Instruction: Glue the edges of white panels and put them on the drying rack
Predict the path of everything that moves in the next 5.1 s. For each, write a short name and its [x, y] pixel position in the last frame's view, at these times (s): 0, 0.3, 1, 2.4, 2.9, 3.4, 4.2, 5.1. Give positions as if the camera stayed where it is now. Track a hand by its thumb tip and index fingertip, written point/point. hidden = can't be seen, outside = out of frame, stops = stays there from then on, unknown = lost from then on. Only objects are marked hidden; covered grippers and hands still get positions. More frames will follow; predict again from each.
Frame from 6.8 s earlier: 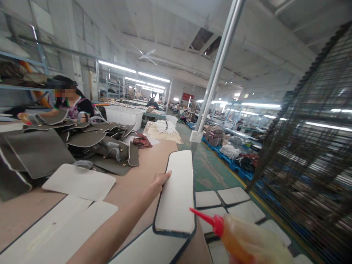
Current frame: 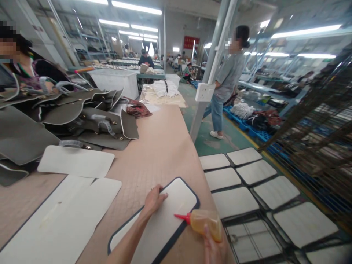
glue squeeze bottle with red nozzle: [205, 222] [216, 212] [220, 226] hidden outside outside outside hidden
white panel with dark edging: [158, 224] [157, 223] [163, 221] hidden hidden hidden hidden outside
right hand: [206, 225]/[212, 220] [217, 213]/[222, 209] [224, 225]/[225, 218] unknown

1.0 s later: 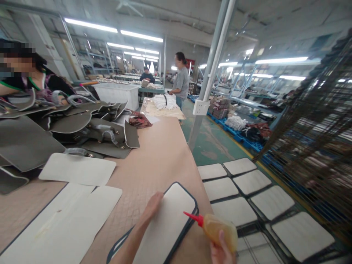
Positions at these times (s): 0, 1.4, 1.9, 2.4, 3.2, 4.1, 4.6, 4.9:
glue squeeze bottle with red nozzle: [219, 231] outside outside outside outside hidden hidden hidden
white panel with dark edging: [164, 227] hidden hidden hidden outside outside outside outside
left hand: [163, 195]/[166, 195] outside outside [197, 249]/[187, 235] [188, 225]/[169, 217] [181, 205]/[169, 205] [172, 190]/[166, 191] [172, 186]/[166, 184]

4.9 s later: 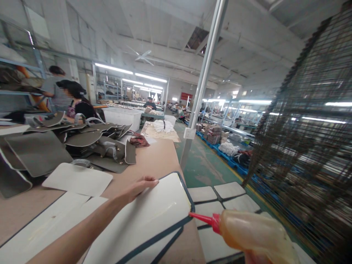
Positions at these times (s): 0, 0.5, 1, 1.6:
glue squeeze bottle with red nozzle: hidden [245, 214] [238, 211] [226, 213]
white panel with dark edging: [144, 222] [157, 215] [157, 214] [152, 222]

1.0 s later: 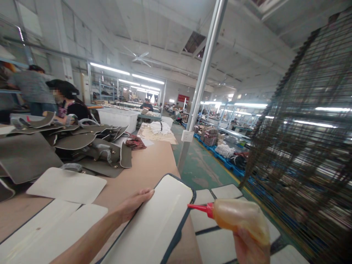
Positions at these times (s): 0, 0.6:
glue squeeze bottle with red nozzle: [239, 219] [228, 222]
white panel with dark edging: [154, 224] [149, 233]
right hand: [237, 222]/[246, 207] [229, 224]/[234, 208]

